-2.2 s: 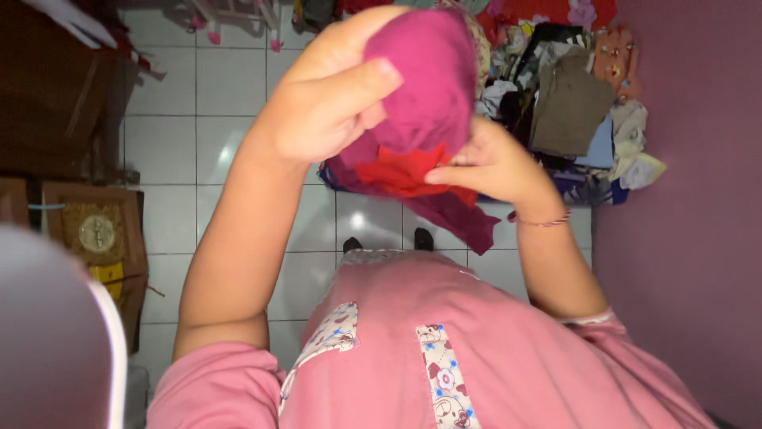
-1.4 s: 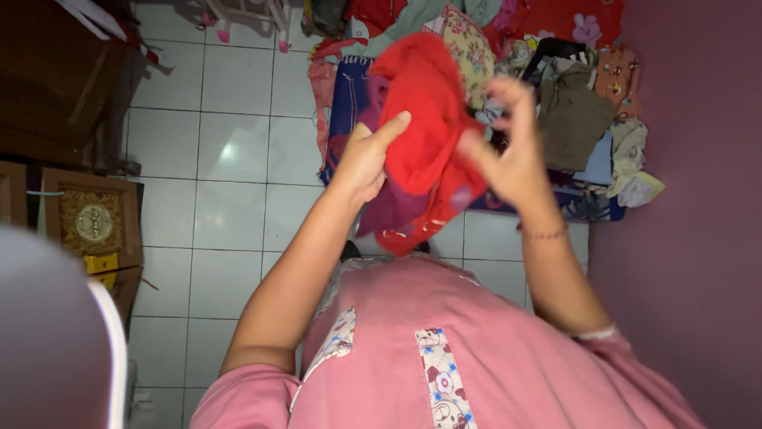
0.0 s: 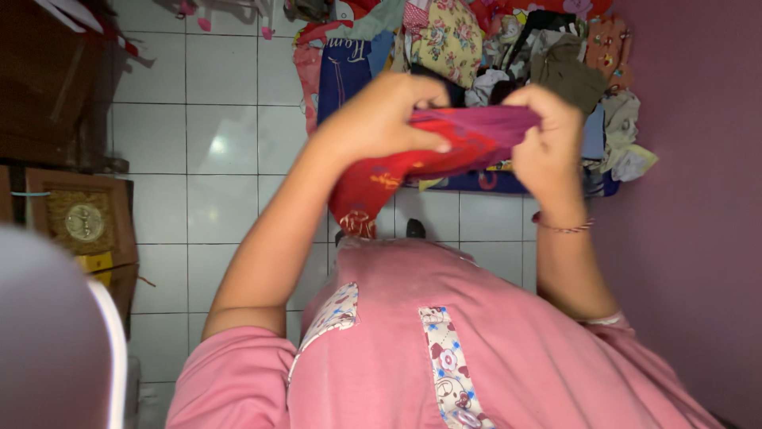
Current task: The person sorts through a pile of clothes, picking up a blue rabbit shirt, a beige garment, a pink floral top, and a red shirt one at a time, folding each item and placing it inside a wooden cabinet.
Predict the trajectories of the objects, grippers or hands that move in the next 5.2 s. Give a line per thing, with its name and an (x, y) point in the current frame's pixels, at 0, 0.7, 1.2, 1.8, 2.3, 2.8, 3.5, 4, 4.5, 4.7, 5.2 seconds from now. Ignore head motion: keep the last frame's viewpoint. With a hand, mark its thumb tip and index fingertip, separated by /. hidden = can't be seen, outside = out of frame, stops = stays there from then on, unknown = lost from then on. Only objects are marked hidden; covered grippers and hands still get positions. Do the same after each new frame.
red shirt with purple sleeves: (435, 149) (418, 133) (444, 147) (443, 157) (450, 185) (454, 159) (410, 196) (415, 193) (429, 145) (429, 149) (479, 136)
left hand: (443, 138)/(434, 109) (405, 130)/(391, 120) (401, 118)/(410, 104) (358, 89)/(388, 69) (434, 183)/(465, 154) (493, 131)/(510, 90) (383, 102)/(422, 103) (385, 82)/(429, 70) (401, 118)/(450, 104) (403, 125)/(451, 113) (405, 116)/(455, 92)
right hand: (526, 127)/(508, 113) (531, 129)/(524, 108) (538, 134)/(556, 112) (553, 182)/(596, 173) (531, 193)/(553, 160) (481, 148)/(499, 57) (418, 264)/(399, 238) (432, 317)/(407, 279) (454, 111)/(455, 78) (463, 147)/(466, 101) (556, 118)/(588, 58)

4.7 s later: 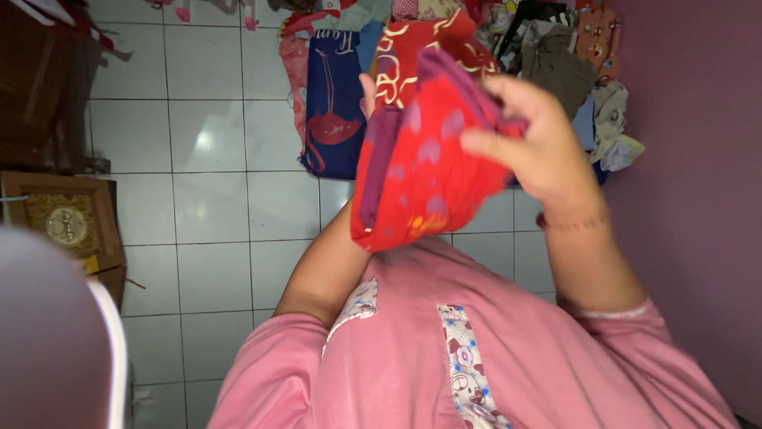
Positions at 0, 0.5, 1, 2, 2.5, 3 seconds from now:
red shirt with purple sleeves: (429, 149) (481, 138) (434, 120) (393, 140) (445, 166) (289, 210)
left hand: (400, 123)/(449, 110) (403, 115)/(454, 89) (389, 137)/(433, 108) (362, 156)/(360, 136) (401, 130)/(410, 130) (225, 210)/(249, 196)
right hand: (465, 148)/(468, 101) (566, 125)/(600, 63) (491, 92)/(511, 63) (425, 126)/(409, 108) (497, 218)/(489, 159) (335, 171)/(314, 181)

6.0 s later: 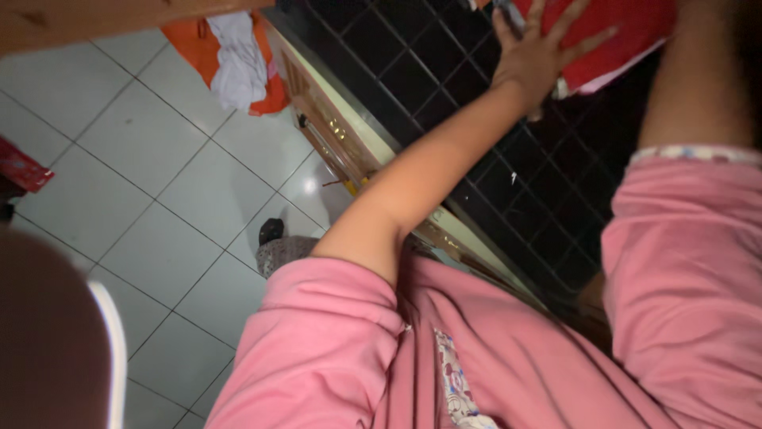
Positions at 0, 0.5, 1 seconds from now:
red shirt with purple sleeves: (613, 36) (607, 30) (585, 37)
left hand: (546, 109)/(609, 26) (542, 13)/outside (536, 2)/outside
right hand: (607, 12)/(620, 25) (581, 56)/(594, 80) (619, 96)/(621, 90)

